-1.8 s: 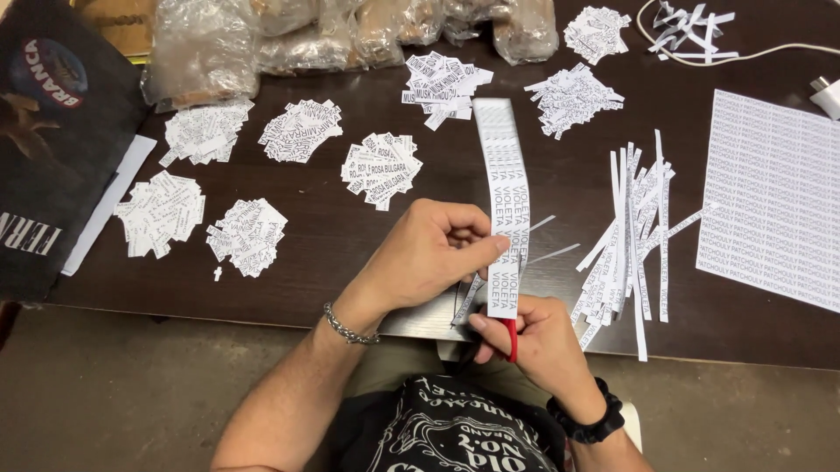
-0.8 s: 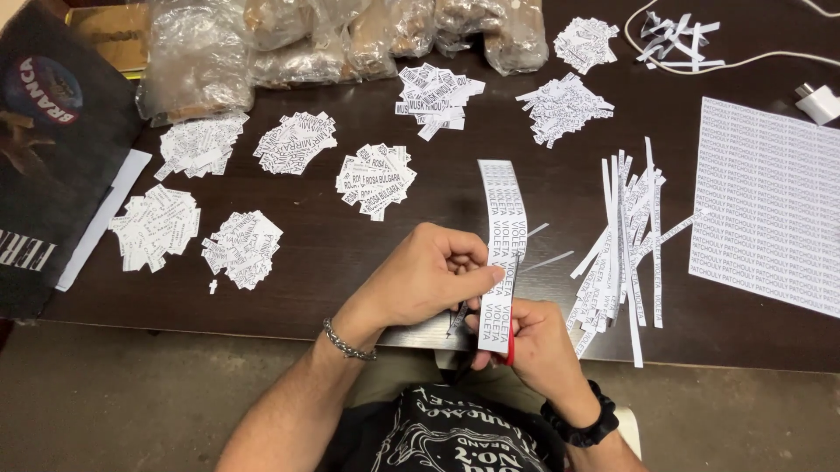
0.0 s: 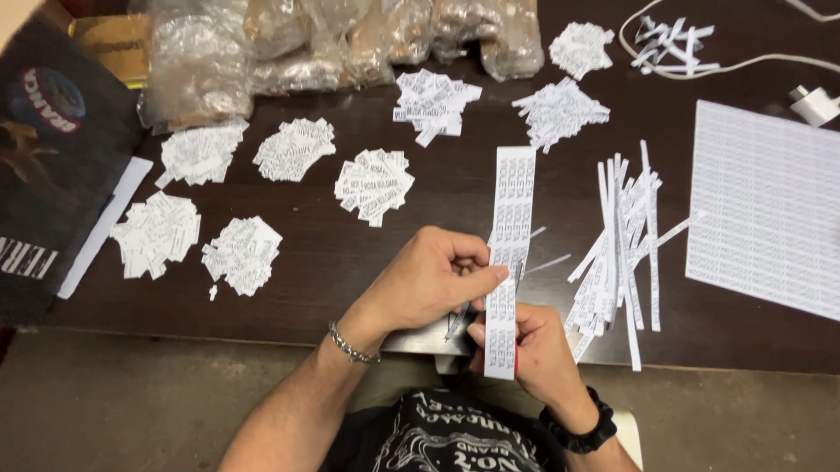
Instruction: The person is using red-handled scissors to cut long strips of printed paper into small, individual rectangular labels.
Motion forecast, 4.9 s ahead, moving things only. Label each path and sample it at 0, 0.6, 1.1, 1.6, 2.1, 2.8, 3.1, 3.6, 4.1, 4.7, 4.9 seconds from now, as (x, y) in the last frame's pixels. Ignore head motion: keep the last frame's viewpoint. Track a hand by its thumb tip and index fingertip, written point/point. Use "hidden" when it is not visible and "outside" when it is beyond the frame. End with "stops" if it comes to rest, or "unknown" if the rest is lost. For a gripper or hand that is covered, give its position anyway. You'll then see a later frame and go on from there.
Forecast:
red-handled scissors: (514, 321) (514, 317) (513, 321) (514, 319) (515, 317) (514, 316) (520, 314) (517, 313) (516, 304) (553, 237) (587, 226)
wide paper strip printed VIOLETA: (507, 262) (505, 274) (505, 281) (503, 289) (503, 302) (499, 321) (505, 336) (502, 327) (500, 320) (493, 245) (523, 226)
left hand: (506, 271)/(477, 296) (505, 281)/(470, 305) (509, 256)/(483, 284) (509, 263)/(480, 288) (510, 274)/(477, 298) (511, 261)/(490, 287) (516, 268)/(490, 296) (517, 251)/(485, 277) (510, 252)/(488, 273) (493, 203)/(487, 216) (506, 287)/(500, 282)
right hand: (471, 334)/(466, 314) (470, 328)/(468, 316) (468, 329)/(466, 312) (469, 327)/(464, 309) (470, 324)/(467, 311) (470, 323)/(465, 305) (473, 321)/(468, 313) (470, 321)/(470, 321) (468, 304)/(471, 306) (499, 244)/(516, 224) (525, 222)/(543, 207)

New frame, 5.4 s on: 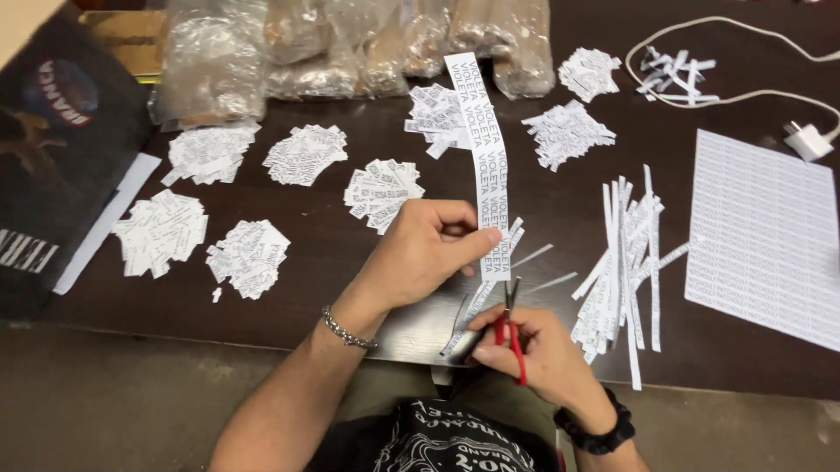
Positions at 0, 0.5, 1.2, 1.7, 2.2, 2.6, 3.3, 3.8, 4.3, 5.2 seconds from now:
wide paper strip printed VIOLETA: (490, 164) (500, 169) (491, 202) (499, 229) (502, 240) (504, 234) (509, 249) (512, 249) (509, 261) (508, 286)
left hand: (499, 235)/(467, 261) (502, 244)/(464, 268) (505, 256)/(481, 285) (506, 262)/(475, 290) (506, 280)/(476, 297) (508, 259)/(485, 281) (511, 277)/(487, 298) (512, 262)/(485, 284) (511, 272)/(484, 295) (511, 262)/(495, 283)
right hand: (472, 348)/(469, 332) (464, 339)/(464, 333) (467, 331)/(469, 341) (467, 322)/(469, 335) (466, 323)/(482, 352) (465, 328)/(477, 355) (471, 325)/(477, 339) (467, 327)/(472, 345) (468, 328)/(471, 336) (469, 324)/(484, 347)

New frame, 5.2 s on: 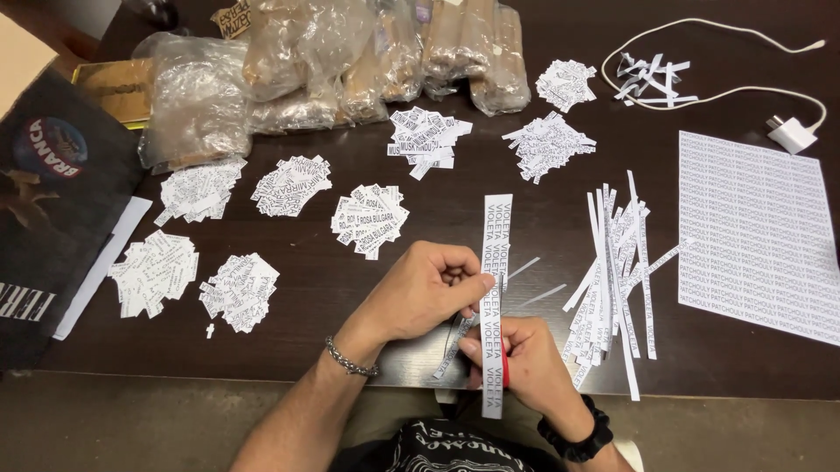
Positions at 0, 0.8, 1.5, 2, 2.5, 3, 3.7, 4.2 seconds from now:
red-handled scissors: (505, 336) (501, 335) (501, 333) (502, 333) (502, 325) (497, 281) (574, 259) (499, 345)
wide paper strip printed VIOLETA: (492, 304) (488, 321) (488, 340) (492, 342) (490, 343) (485, 310) (503, 246) (481, 227)
left hand: (494, 280)/(479, 302) (492, 278)/(468, 296) (493, 284)/(475, 306) (494, 270)/(469, 288) (497, 272)/(470, 292) (480, 255)/(472, 271) (496, 314)/(495, 319) (493, 265)/(475, 288)
right hand: (459, 344)/(476, 366) (456, 345)/(474, 369) (457, 340)/(470, 362) (457, 339)/(461, 355) (458, 330)/(469, 354) (464, 295)/(468, 297) (519, 259)/(527, 248) (462, 370)/(461, 359)

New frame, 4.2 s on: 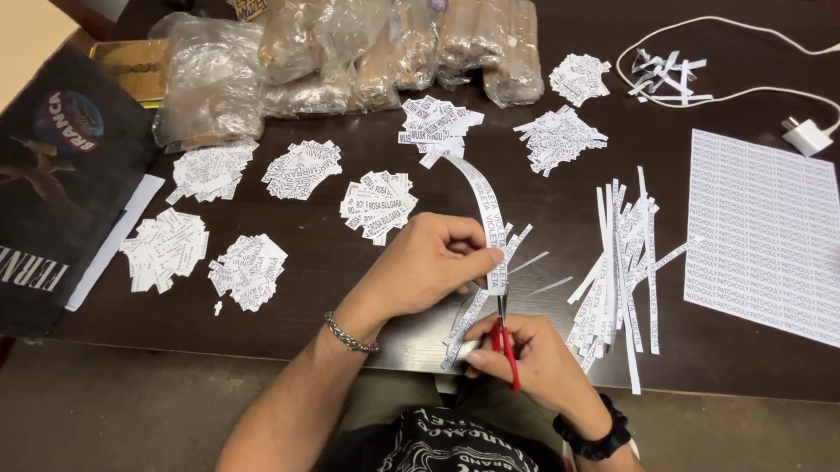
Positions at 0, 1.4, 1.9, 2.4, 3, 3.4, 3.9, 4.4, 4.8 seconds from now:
wide paper strip printed VIOLETA: (491, 214) (498, 244) (498, 249) (504, 239) (505, 255) (506, 247) (507, 262) (509, 273) (509, 270)
left hand: (501, 252)/(481, 274) (498, 280)/(492, 301) (491, 293)/(492, 309) (498, 275)/(494, 291) (496, 290)/(494, 305) (505, 275)/(489, 289) (506, 279)/(492, 299) (502, 294)/(494, 308) (504, 267)/(494, 283)
right hand: (465, 357)/(464, 346) (468, 344)/(471, 351) (468, 337)/(471, 354) (464, 338)/(469, 354) (468, 335)/(475, 354) (464, 338)/(468, 356) (466, 336)/(475, 354) (466, 334)/(476, 365) (464, 332)/(471, 354)

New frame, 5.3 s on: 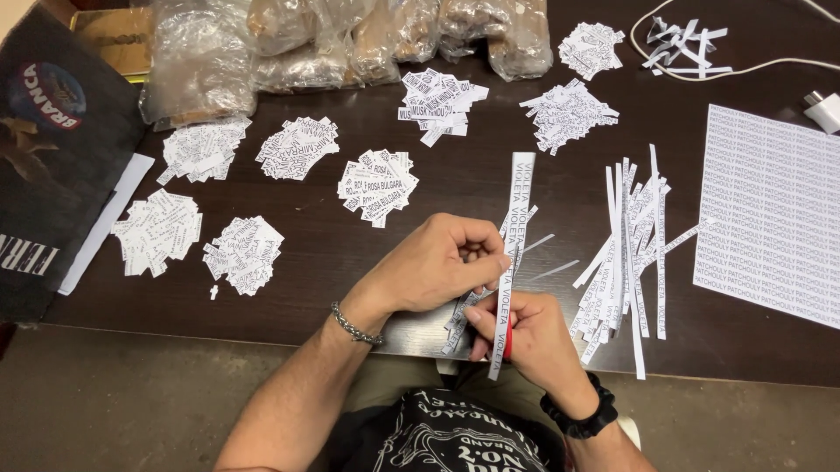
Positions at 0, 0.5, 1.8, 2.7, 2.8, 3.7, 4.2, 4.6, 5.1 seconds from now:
red-handled scissors: (509, 312) (509, 312) (504, 308) (504, 302) (503, 304) (585, 251) (726, 355) (741, 383) (744, 425)
wide paper strip printed VIOLETA: (509, 265) (505, 281) (498, 307) (496, 307) (493, 311) (475, 242) (498, 251) (510, 244) hidden
small bunch of thin paper strips: (482, 288) (482, 288) (482, 288) (482, 288) (482, 288) (482, 288) (482, 288) (497, 270) hidden
large pile of long paper strips: (626, 256) (626, 256) (626, 256) (626, 256) (626, 256) (626, 256) (626, 256) (626, 256) (685, 248)
left hand: (505, 260)/(496, 279) (512, 259)/(491, 272) (500, 245)/(487, 264) (502, 258)/(491, 272) (503, 244)/(489, 262) (461, 200)/(465, 213) (508, 208)/(502, 209) (501, 369)/(505, 294) (715, 310)/(667, 246)
right hand: (466, 312)/(473, 334) (464, 316)/(472, 335) (460, 312)/(468, 329) (462, 307)/(466, 323) (460, 307)/(464, 324) (542, 239)/(542, 246) (672, 334)/(659, 336) (687, 358)/(677, 359) (692, 398)/(682, 396)

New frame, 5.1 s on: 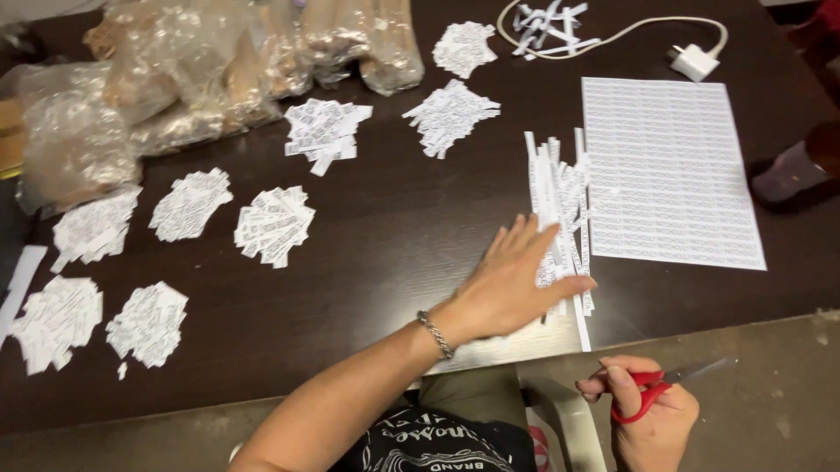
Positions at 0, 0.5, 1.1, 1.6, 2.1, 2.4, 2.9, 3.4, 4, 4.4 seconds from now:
red-handled scissors: (660, 382) (634, 316) (581, 223) (690, 275) (707, 295) (687, 312) (582, 354) (589, 326) (470, 381) (414, 362)
large pile of long paper strips: (558, 226) (555, 241) (552, 232) (550, 238) (557, 239) (557, 239) (552, 231) (556, 206) (527, 221) (527, 221)
thin paper strip printed VIOLETA: hidden hidden hidden hidden hidden hidden hidden (477, 382) (342, 367) (299, 341)
left hand: (586, 282)/(552, 225) (526, 386)/(514, 309) (526, 256)/(521, 205) (543, 277)/(545, 213) (471, 338)/(466, 269) (443, 357)/(431, 328) (512, 389)/(528, 367) (430, 380)/(430, 366) (269, 362)/(242, 335) (347, 394)/(396, 366)
right hand: (612, 366)/(604, 365) (587, 340)/(616, 266) (536, 228)/(580, 171) (636, 285)/(676, 226) (643, 294)/(678, 253) (627, 303)/(657, 271) (544, 404)/(546, 308) (533, 356)/(543, 285) (404, 385)/(407, 371) (386, 338)/(388, 329)

